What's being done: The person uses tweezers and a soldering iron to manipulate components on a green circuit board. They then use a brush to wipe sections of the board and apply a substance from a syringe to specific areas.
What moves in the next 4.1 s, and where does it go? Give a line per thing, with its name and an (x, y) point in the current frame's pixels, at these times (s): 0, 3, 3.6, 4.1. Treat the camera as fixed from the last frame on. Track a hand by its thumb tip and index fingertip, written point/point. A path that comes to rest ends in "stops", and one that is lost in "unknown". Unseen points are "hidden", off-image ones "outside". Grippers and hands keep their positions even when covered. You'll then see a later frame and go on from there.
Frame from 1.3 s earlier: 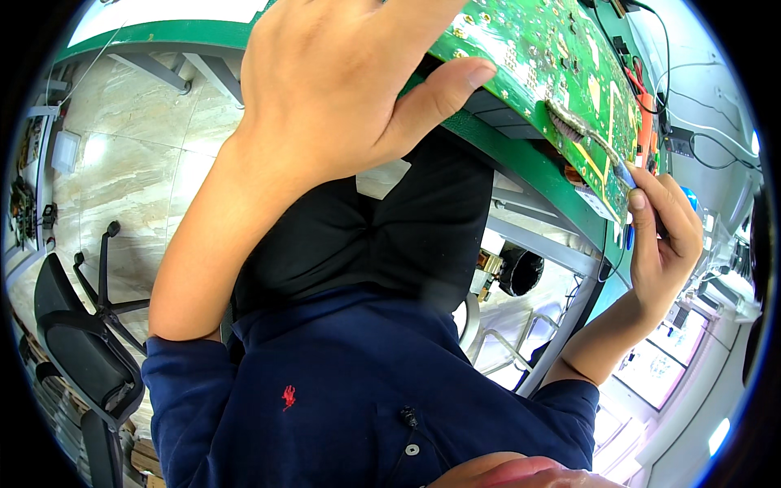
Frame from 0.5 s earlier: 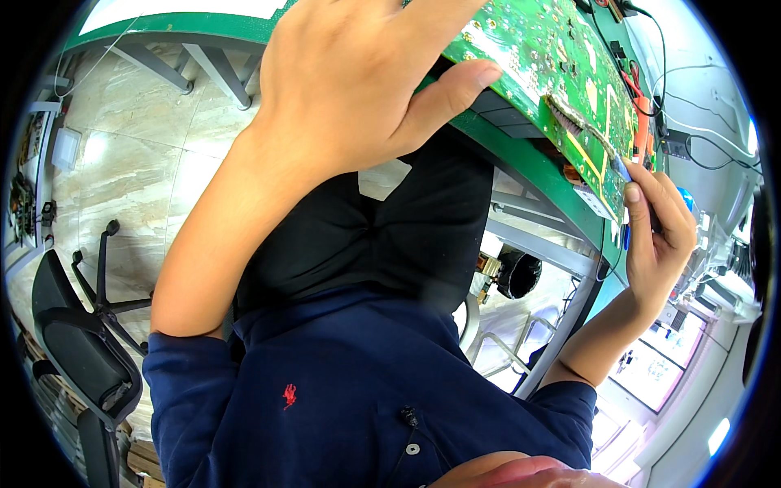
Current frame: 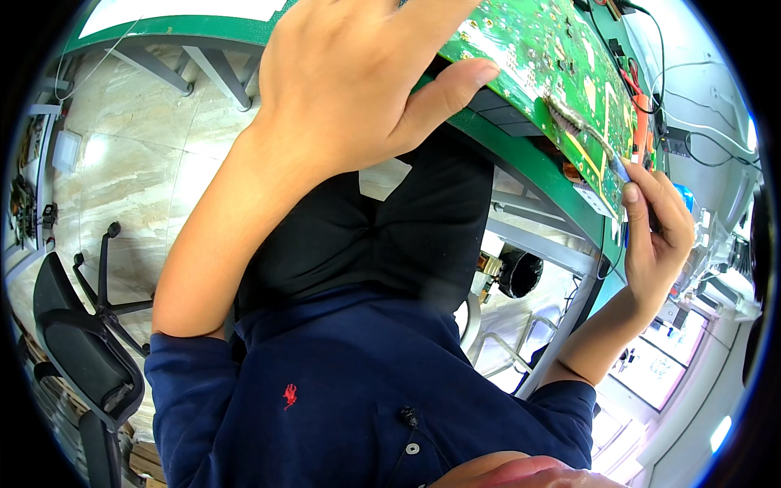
blue-handled toothbrush: (617, 166) (670, 195) (599, 234) (579, 233)
large green circuit board: (561, 63) (575, 67) (591, 88) (586, 92)
left hand: (492, 53)/outside (482, 71)/outside (474, 59)/outside (474, 54)/outside
right hand: (632, 182)/(632, 161) (694, 181)/(700, 169) (547, 297)/(608, 244) (573, 264)/(589, 223)

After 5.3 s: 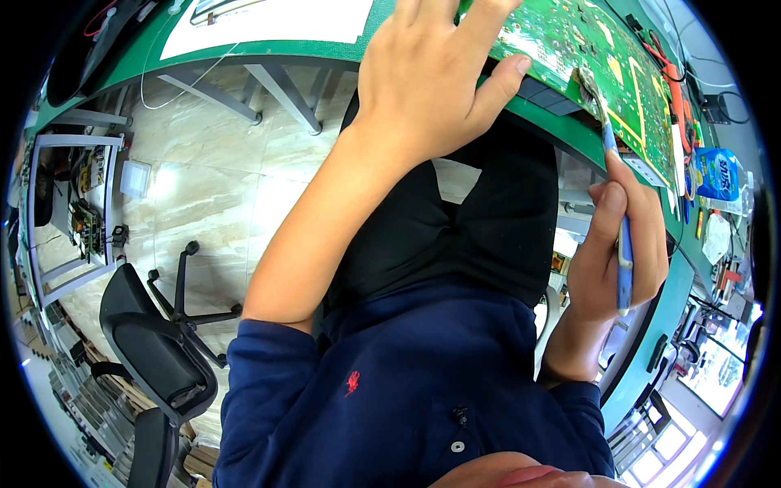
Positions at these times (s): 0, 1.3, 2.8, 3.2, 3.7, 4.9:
blue-handled toothbrush: (614, 165) (616, 162) (618, 166) (619, 171) (617, 163) (631, 154)
large green circuit board: (583, 55) (600, 43) (601, 54) (603, 54) (609, 61) (590, 42)
left hand: (518, 53)/outside (515, 58)/outside (517, 57)/outside (514, 56)/outside (513, 53)/outside (522, 68)/(498, 0)
right hand: (623, 185)/(616, 153) (615, 176)/(616, 149) (611, 182)/(617, 161) (617, 184)/(621, 163) (612, 180)/(619, 159) (628, 240)/(645, 183)

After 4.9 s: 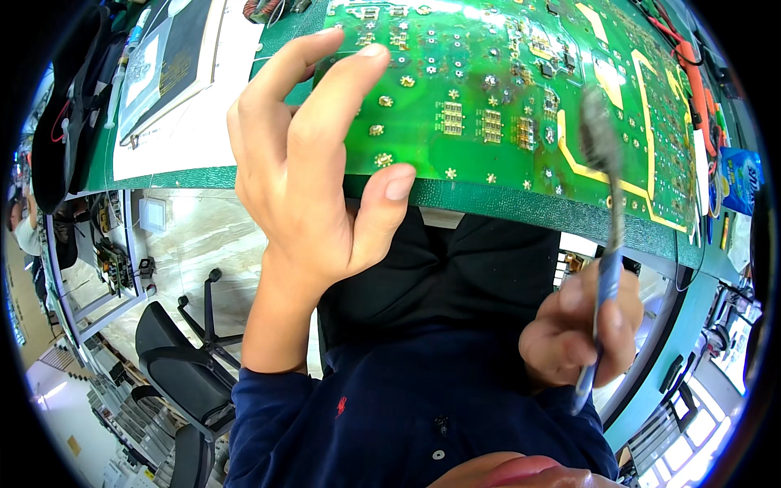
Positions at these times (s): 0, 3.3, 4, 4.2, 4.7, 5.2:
blue-handled toothbrush: (611, 250) (619, 290) (586, 266) (586, 264) (622, 307) (610, 270)
left hand: (412, 163)/(365, 46) (418, 154)/(376, 45) (415, 165)/(380, 43) (393, 152)/(356, 44) (418, 156)/(376, 41) (412, 172)/(376, 49)
right hand: (568, 379)/(617, 308) (593, 393)/(630, 344) (562, 381)/(584, 312) (559, 346)/(585, 316) (573, 412)/(610, 367) (574, 402)/(614, 321)

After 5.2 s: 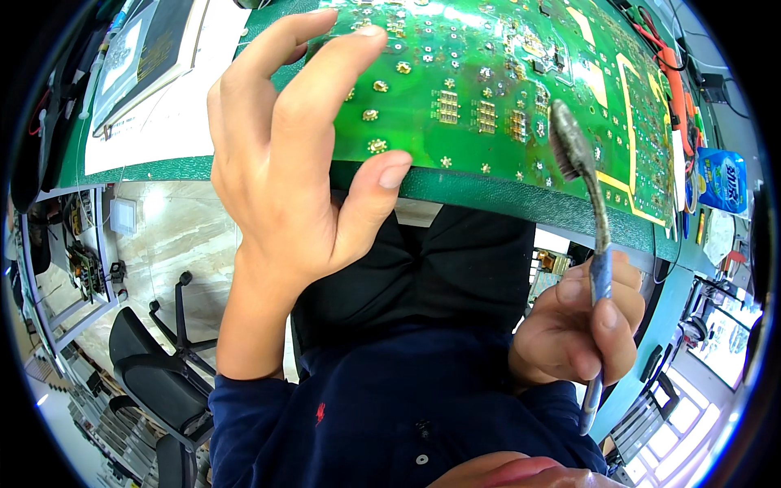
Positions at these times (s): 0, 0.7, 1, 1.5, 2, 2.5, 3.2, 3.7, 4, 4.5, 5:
blue-handled toothbrush: (602, 259) (575, 263) (575, 257) (573, 248) (588, 262) (687, 241) (695, 238) (696, 238) (687, 238) (677, 217) (674, 193)
large green circuit board: (537, 67) (533, 66) (533, 67) (529, 68) (532, 66) (536, 64) (527, 58) (523, 62) (524, 61) (521, 56) (535, 34)
left hand: (405, 160)/(378, 32) (398, 147)/(366, 28) (389, 142)/(353, 25) (417, 149)/(376, 29) unknown
right hand: (572, 390)/(609, 308) (561, 371)/(574, 301) (560, 376)/(576, 307) (548, 348)/(566, 299) (580, 382)/(592, 303) (596, 387)/(694, 272) (629, 318)/(714, 249) (640, 317)/(707, 258) (623, 331)/(700, 258) (626, 311)/(678, 263) (613, 274)/(665, 220)

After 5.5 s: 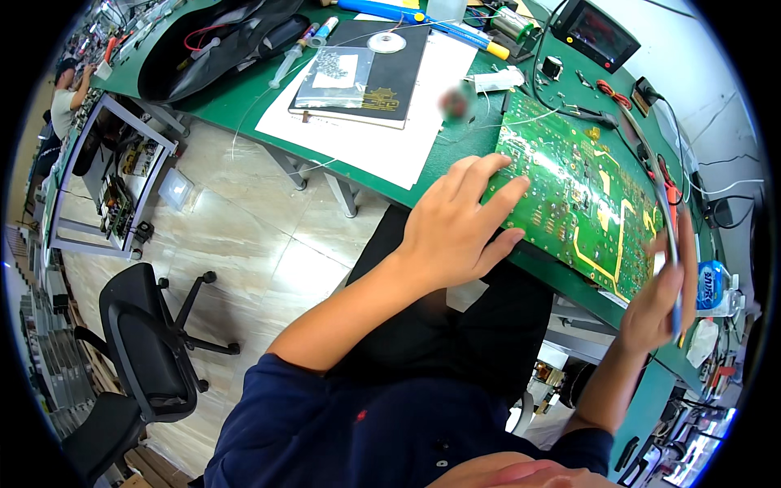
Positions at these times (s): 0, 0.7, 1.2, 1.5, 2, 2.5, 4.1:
blue-handled toothbrush: (663, 201) outside outside outside outside (664, 212) (593, 307)
large green circuit board: (580, 195) (560, 178) (558, 177) (555, 177) (576, 181) (577, 202) hidden
right hand: (681, 263)/(683, 208) outside outside outside (630, 13)/(605, 1) (697, 268)/(680, 227) (605, 366)/(613, 326)

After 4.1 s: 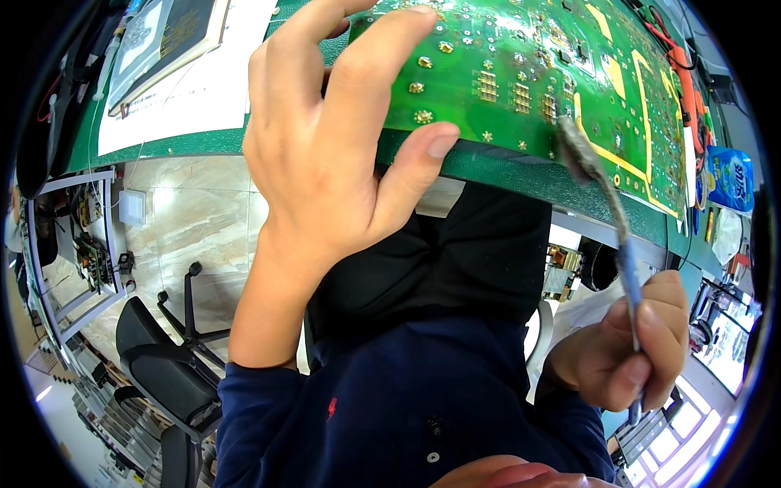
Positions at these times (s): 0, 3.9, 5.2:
blue-handled toothbrush: (626, 254) (692, 236) (587, 265)
right hand: (641, 369)/(662, 301) (646, 358)/(683, 311) (536, 357)/(573, 336)

